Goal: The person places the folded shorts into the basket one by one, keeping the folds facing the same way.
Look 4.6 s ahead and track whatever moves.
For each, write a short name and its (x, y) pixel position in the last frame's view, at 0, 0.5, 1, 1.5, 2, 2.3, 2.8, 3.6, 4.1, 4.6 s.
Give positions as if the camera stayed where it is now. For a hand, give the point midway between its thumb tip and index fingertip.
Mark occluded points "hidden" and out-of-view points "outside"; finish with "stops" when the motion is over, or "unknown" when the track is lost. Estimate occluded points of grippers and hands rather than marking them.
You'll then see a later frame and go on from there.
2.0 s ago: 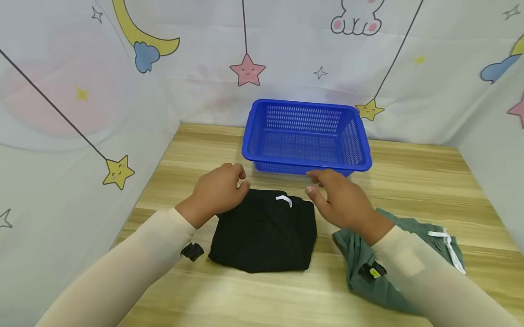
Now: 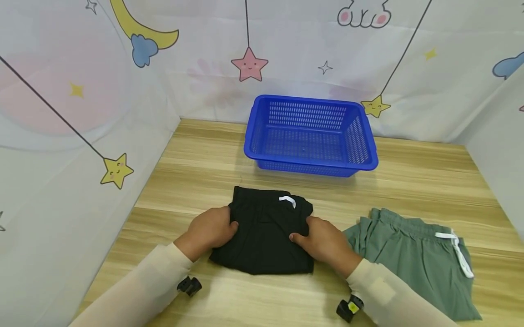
folded black shorts: (265, 231) (266, 230) (273, 223) (285, 218) (299, 200) (309, 182) (316, 161) (318, 138) (316, 131) (317, 127)
left hand: (228, 221) (230, 216) (236, 210) (245, 204) (253, 188) (259, 169) (266, 150) (274, 130) (274, 125) (275, 122)
right hand: (295, 226) (294, 228) (302, 223) (316, 220) (333, 204) (343, 186) (347, 163) (348, 137) (347, 128) (347, 123)

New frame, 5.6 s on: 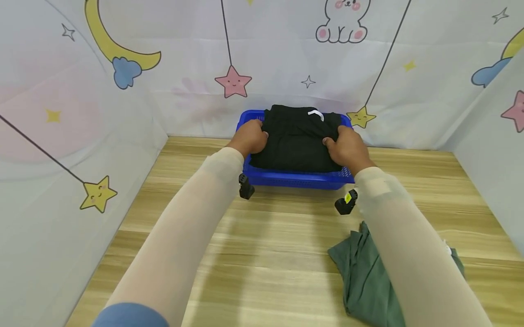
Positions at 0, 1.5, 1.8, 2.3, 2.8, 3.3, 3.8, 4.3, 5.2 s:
folded black shorts: (298, 140) (298, 148) (298, 149) (296, 148) (295, 153) (295, 153) (308, 159) stops
left hand: (260, 128) (262, 140) (262, 141) (262, 143) (264, 149) (263, 150) (264, 140) (304, 156) (346, 212)
right hand: (327, 134) (322, 145) (321, 146) (319, 146) (317, 150) (316, 150) (323, 143) (349, 150) (407, 194)

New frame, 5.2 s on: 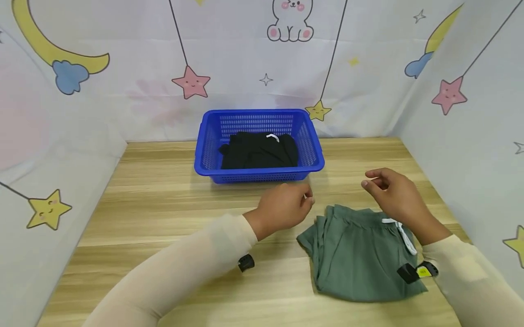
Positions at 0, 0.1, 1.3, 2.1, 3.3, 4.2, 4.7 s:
folded green shorts: (363, 254) (363, 254) (366, 253) (365, 253) (340, 247) (293, 243) (276, 238)
left hand: (307, 199) (309, 203) (308, 242) (310, 249) (289, 241) (243, 238) (227, 237)
right hand: (358, 178) (363, 182) (396, 215) (391, 237) (365, 240) (321, 231) (310, 225)

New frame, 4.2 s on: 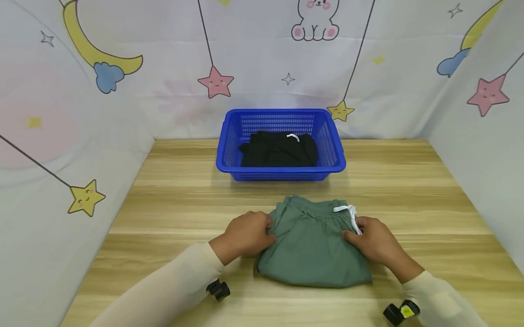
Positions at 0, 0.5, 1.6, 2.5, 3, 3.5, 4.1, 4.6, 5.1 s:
folded green shorts: (313, 242) (298, 237) (293, 205) (285, 166) (284, 151) (284, 145) (283, 140) (281, 135) (281, 135)
left hand: (262, 235) (246, 232) (234, 202) (230, 166) (231, 151) (232, 144) (235, 139) (235, 135) (239, 135)
right hand: (342, 233) (330, 226) (330, 193) (320, 156) (316, 141) (314, 136) (311, 131) (309, 126) (309, 125)

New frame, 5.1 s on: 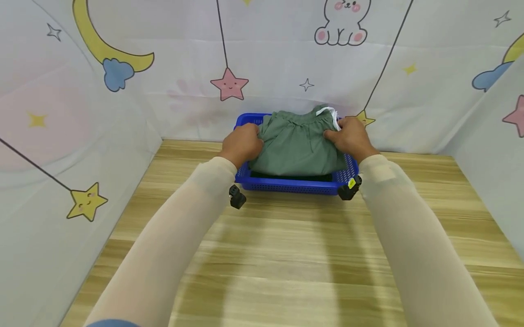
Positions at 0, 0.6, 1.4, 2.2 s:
folded green shorts: (296, 144) (295, 150) (294, 156) (291, 159)
left hand: (252, 141) (252, 147) (255, 154) (268, 158)
right hand: (327, 134) (323, 140) (317, 149) (305, 158)

